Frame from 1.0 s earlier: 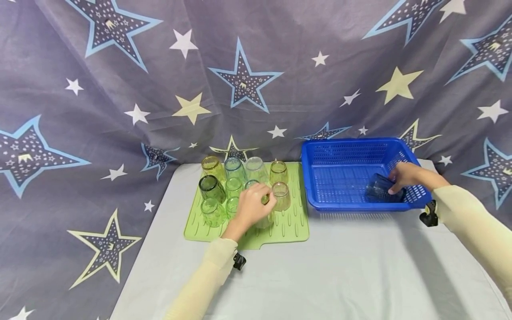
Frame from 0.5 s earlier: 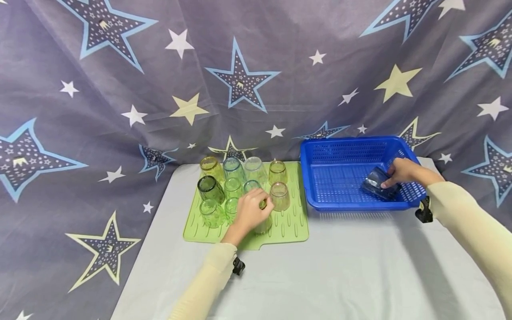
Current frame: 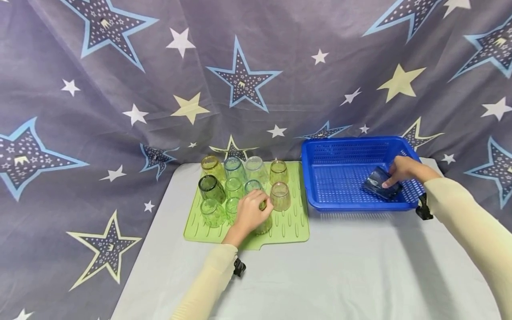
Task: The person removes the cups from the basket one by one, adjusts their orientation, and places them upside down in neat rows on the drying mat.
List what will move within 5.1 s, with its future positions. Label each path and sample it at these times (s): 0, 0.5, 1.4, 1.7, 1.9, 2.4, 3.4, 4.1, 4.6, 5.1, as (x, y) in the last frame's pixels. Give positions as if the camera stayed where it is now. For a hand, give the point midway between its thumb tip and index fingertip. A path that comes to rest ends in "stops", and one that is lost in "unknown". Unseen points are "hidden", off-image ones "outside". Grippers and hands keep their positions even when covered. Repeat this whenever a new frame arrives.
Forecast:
dark smoky glass cup: (380, 184) (379, 184) (380, 184) (380, 184) (381, 184) (378, 182) (376, 182) (366, 173) (365, 172) (365, 167)

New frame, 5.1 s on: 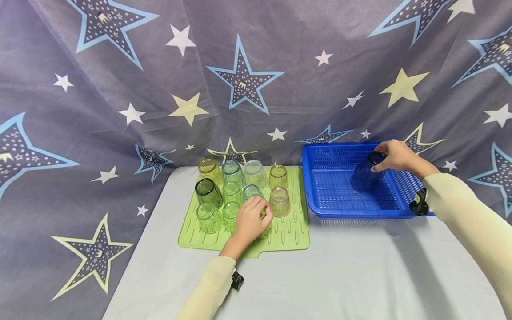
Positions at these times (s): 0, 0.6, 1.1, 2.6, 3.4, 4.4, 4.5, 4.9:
dark smoky glass cup: (367, 172) (369, 159) (364, 155) (322, 167) (318, 167) (310, 162) (310, 162) (305, 161)
left hand: (262, 207) (264, 207) (267, 203) (322, 151) (316, 156) (304, 143) stops
right hand: (365, 161) (365, 150) (357, 146) (316, 156) (307, 156) (301, 161) stops

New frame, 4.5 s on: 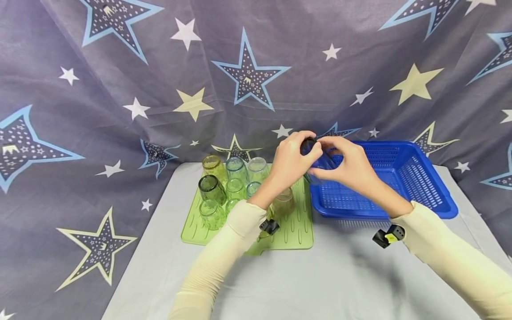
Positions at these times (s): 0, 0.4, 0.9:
dark smoky glass cup: (315, 160) (311, 159) (298, 167)
left hand: (310, 141) (309, 141) (296, 146)

